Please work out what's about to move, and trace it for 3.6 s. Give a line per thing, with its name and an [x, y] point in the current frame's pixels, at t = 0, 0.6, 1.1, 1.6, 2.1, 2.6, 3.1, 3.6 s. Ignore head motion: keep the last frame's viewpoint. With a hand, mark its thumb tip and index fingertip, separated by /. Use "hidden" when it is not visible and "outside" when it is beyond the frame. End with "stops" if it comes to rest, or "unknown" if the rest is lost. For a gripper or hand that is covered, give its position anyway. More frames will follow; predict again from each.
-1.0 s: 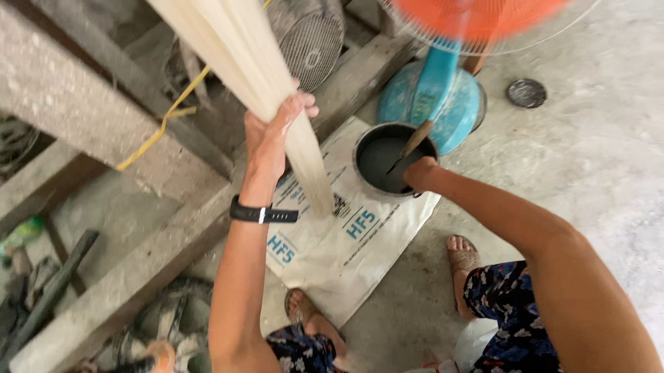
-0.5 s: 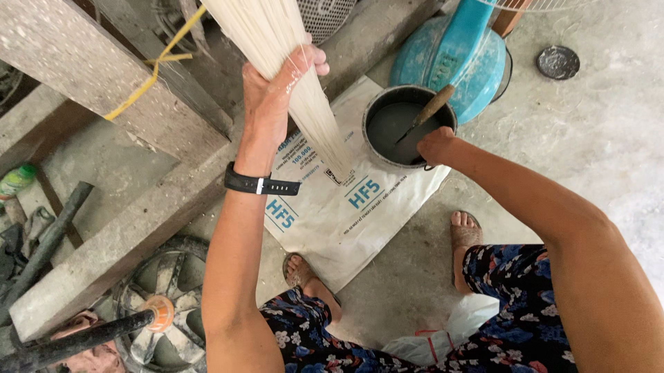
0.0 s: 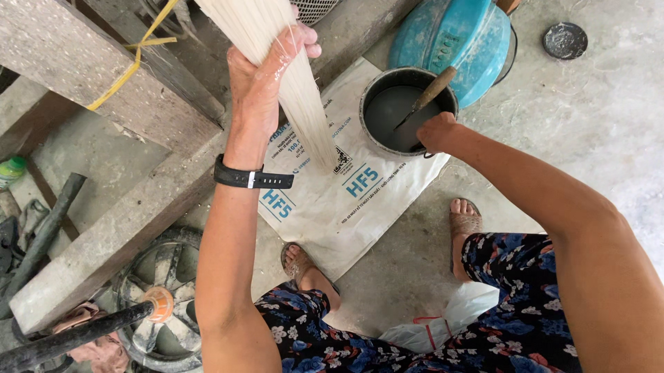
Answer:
bundle of long white noodle strands: [284, 64] [290, 68] [295, 67] [298, 67] [300, 66] [300, 67] [292, 67] [278, 56]
long thin dark blade: hidden hidden hidden hidden hidden hidden [407, 123] [409, 75]
left hand: [298, 38]/[308, 39] [306, 43]/[312, 34] [310, 44]/[313, 38] [318, 46]/[320, 42] [322, 52]/[323, 48] [324, 57]/[324, 54] [318, 73]/[327, 67] [314, 85]/[315, 71]
right hand: [428, 150]/[429, 147] [427, 148]/[426, 147] [430, 149]/[425, 146] [428, 149]/[420, 142] [431, 149]/[428, 148] [433, 148]/[428, 149] [433, 126]/[443, 126] [443, 121]/[435, 116]

